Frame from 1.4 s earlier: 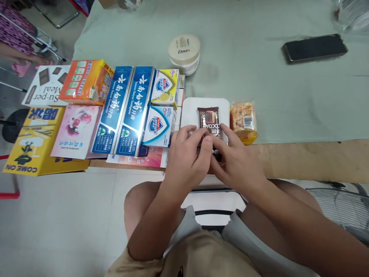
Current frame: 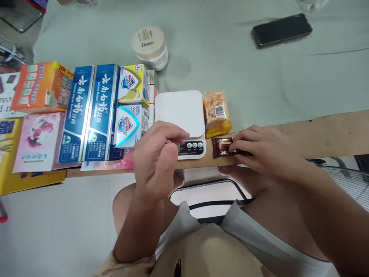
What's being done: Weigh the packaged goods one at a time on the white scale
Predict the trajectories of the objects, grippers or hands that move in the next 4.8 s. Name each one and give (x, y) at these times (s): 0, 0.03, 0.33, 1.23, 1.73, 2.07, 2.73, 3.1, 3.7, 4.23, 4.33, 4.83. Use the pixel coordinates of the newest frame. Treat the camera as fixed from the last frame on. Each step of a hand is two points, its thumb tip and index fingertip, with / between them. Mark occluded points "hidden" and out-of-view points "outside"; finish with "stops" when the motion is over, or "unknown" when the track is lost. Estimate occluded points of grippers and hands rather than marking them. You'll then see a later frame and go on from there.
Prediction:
brown cocoa snack bar: (228, 145) (226, 145) (216, 148) (227, 147) stops
blue and white soap box: (129, 125) (129, 125) (129, 125) (130, 133) (170, 118) (173, 117) (177, 108) (270, 86) (242, 110) (238, 111) stops
yellow and white soap box: (132, 83) (132, 83) (132, 83) (132, 83) (132, 83) (132, 83) (132, 83) (132, 83) (132, 83) (132, 83) (132, 83) (146, 95)
left hand: (174, 144)/(193, 144) (172, 144)/(192, 144) (122, 138)/(142, 142) (104, 144)/(114, 142) (163, 136)/(162, 118) (161, 134)/(161, 118) (147, 166)/(151, 119) (183, 168)/(194, 122) (183, 153)/(200, 116) (136, 121)/(151, 106) (127, 120)/(143, 104) (122, 137)/(131, 112)
right hand: (234, 152)/(231, 154) (233, 151)/(230, 153) (208, 157)/(202, 159) (148, 157)/(137, 133) (179, 139)/(172, 121) (179, 142)/(171, 118) (177, 135)/(147, 113) (247, 115)/(252, 92) (244, 127)/(237, 104) (200, 109)/(180, 84) (167, 115)/(137, 94) (146, 120)/(139, 102)

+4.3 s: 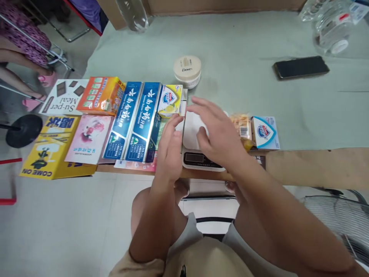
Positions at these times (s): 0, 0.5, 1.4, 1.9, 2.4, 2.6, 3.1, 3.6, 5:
yellow and white soap box: (171, 99) (182, 108) (206, 124) (229, 117) (266, 124) (274, 126) stops
blue toothpaste box: (144, 122) (144, 122) (144, 122) (144, 122) (144, 122) (144, 122) (144, 122) (144, 122) (182, 108)
left hand: (180, 131)/(185, 118) (173, 143)/(174, 122) (207, 152)/(200, 127) (226, 199)/(225, 137) (256, 178)/(259, 149) (262, 175)/(263, 150) (254, 167)/(255, 147) (162, 153)/(168, 145) (189, 169)/(179, 140)
right hand: (205, 129)/(185, 110) (180, 129)/(175, 113) (198, 145)/(201, 133) (225, 139)/(218, 125) unknown

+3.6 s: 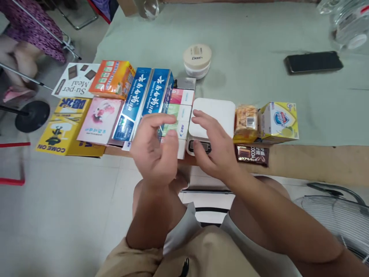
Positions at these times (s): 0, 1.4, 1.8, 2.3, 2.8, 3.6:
blue toothpaste box: (157, 102) (191, 91) (222, 108) (224, 109) stops
left hand: (172, 128)/(178, 122) (196, 146)/(186, 123) (225, 148)/(216, 125) (220, 135)/(209, 119) (217, 134)/(204, 118) (219, 131)/(210, 118)
right hand: (198, 142)/(188, 121) (179, 148)/(182, 125) (206, 149)/(210, 128) (208, 156)/(213, 128) (208, 154)/(213, 126) (210, 150)/(212, 124)

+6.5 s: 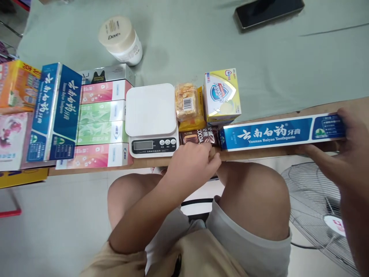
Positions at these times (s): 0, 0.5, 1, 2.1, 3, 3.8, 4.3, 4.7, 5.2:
blue toothpaste box: (58, 110) (58, 110) (60, 114) (88, 132) (334, 74) (278, 101) (287, 102) (291, 105) (307, 104)
left hand: (214, 153)/(206, 165) (205, 165)/(185, 185) outside unknown

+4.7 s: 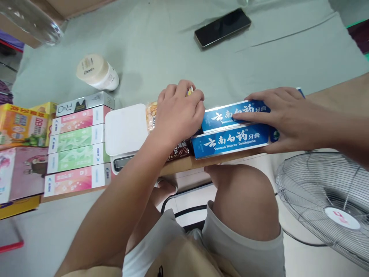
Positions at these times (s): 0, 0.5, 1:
blue toothpaste box: (247, 136) (249, 137) (198, 162)
left hand: (199, 103)/(207, 104) (200, 104)/(207, 102) (35, 176)/(56, 188)
right hand: (248, 152)/(236, 120) (245, 154)/(234, 119) (195, 180)/(181, 177)

